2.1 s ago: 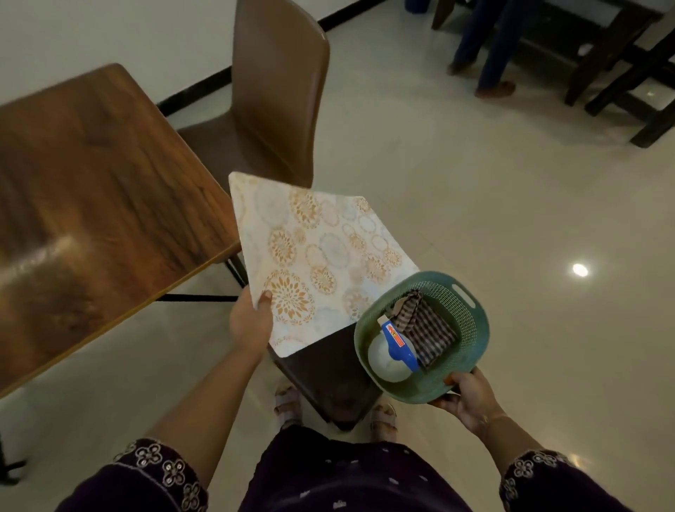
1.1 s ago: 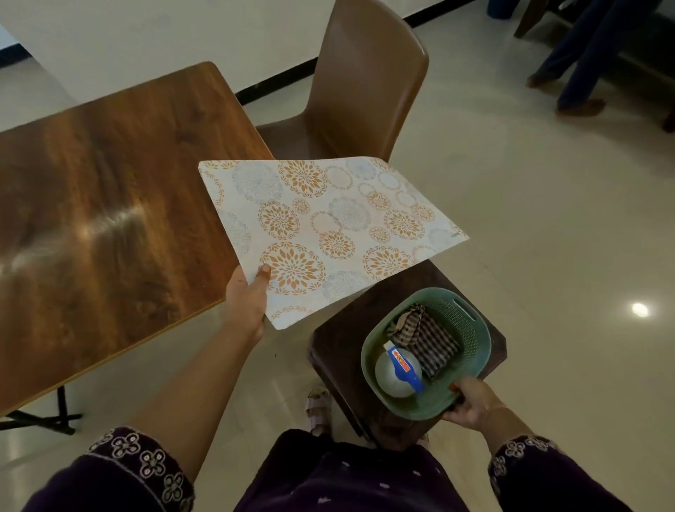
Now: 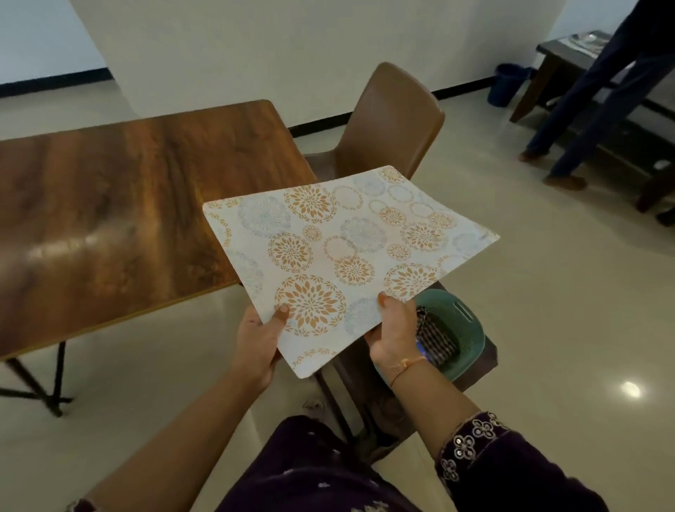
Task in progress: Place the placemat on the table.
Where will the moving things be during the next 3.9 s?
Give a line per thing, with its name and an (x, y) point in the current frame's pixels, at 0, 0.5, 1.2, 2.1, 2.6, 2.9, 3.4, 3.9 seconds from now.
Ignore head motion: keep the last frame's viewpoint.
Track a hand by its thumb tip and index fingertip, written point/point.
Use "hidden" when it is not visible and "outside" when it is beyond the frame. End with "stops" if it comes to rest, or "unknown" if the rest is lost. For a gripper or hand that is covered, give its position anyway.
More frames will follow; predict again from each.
white floral placemat: (341, 251) (315, 237) (177, 221) (188, 185) (167, 180) (161, 178) (162, 190) (213, 181)
left hand: (286, 306)/(285, 292) (248, 314)/(261, 304) (103, 225)/(123, 229) (139, 216)/(136, 205) (115, 205)/(111, 195) (112, 203)/(105, 191) (104, 207)/(103, 209) (66, 184)/(71, 187)
right hand: (376, 296)/(388, 293) (348, 276)/(356, 254) (247, 222)/(239, 204) (257, 180)/(250, 177) (231, 178)/(226, 176) (220, 173)/(221, 171) (236, 192)/(225, 187) (272, 178)/(265, 176)

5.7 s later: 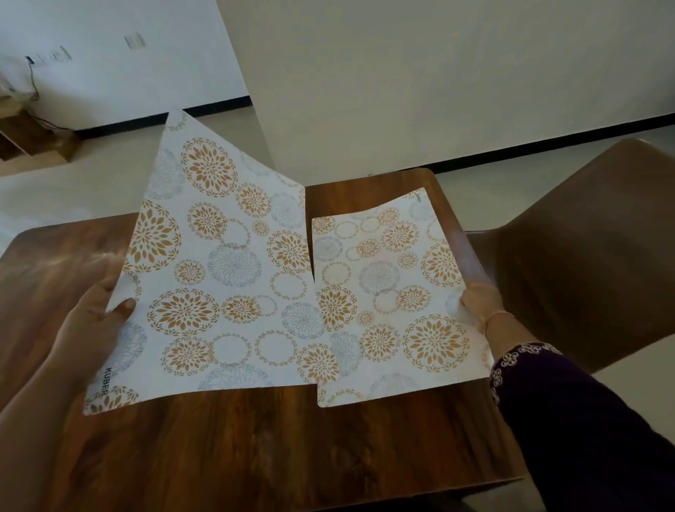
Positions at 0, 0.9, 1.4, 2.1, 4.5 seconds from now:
white floral placemat: (383, 293) (384, 299) (383, 297) (382, 294) (402, 291)
white floral placemat: (227, 282) (239, 289) (258, 288) (257, 292) (239, 294)
left hand: (134, 299)/(140, 281) (146, 308)/(146, 295) (170, 307)/(174, 299) (182, 312)/(184, 320) (155, 315)/(153, 307)
right hand: (468, 288)/(461, 288) (469, 334)/(480, 339) (442, 381)/(435, 380) (432, 384)/(428, 377) (463, 382)/(449, 389)

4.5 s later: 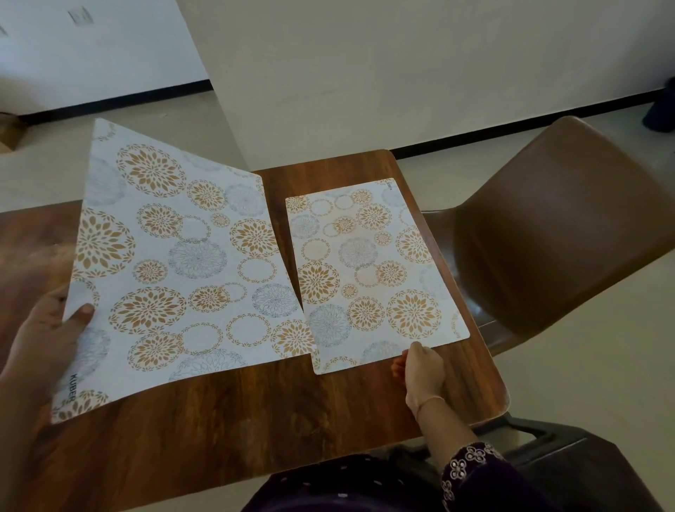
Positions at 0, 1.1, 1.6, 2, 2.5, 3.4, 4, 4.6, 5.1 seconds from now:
white floral placemat: (364, 269) (368, 249) stops
white floral placemat: (194, 274) (201, 305) (208, 348) (177, 363) (70, 369) (3, 346) outside stops
left hand: (102, 297)/(102, 290) (88, 336)/(86, 317) (94, 395)/(95, 376) (61, 418)/(62, 398) outside outside outside outside outside
right hand: (414, 346)/(401, 354) (351, 336)/(363, 303) (319, 323)/(317, 322) (268, 344)/(261, 342) (157, 366)/(148, 363) (71, 333)/(68, 327) outside/(15, 333) outside/(10, 379) outside/(14, 371)

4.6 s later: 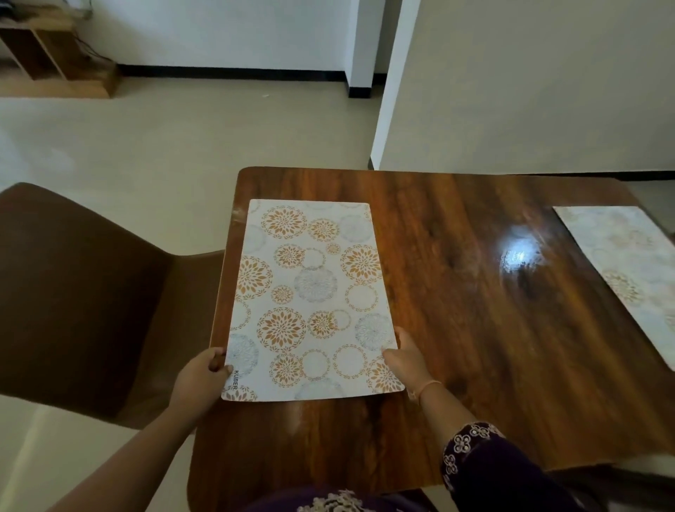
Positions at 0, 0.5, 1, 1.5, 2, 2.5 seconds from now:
left hand: (229, 366)/(222, 351) (227, 368)/(218, 350) (225, 369)/(216, 355) (227, 370)/(217, 359) (232, 376)/(212, 358) (278, 379)/(280, 344)
right hand: (384, 350)/(384, 331) (383, 350)/(382, 324) (382, 350)/(382, 323) (381, 350)/(385, 324) (372, 359)/(384, 329) (334, 372)/(345, 335)

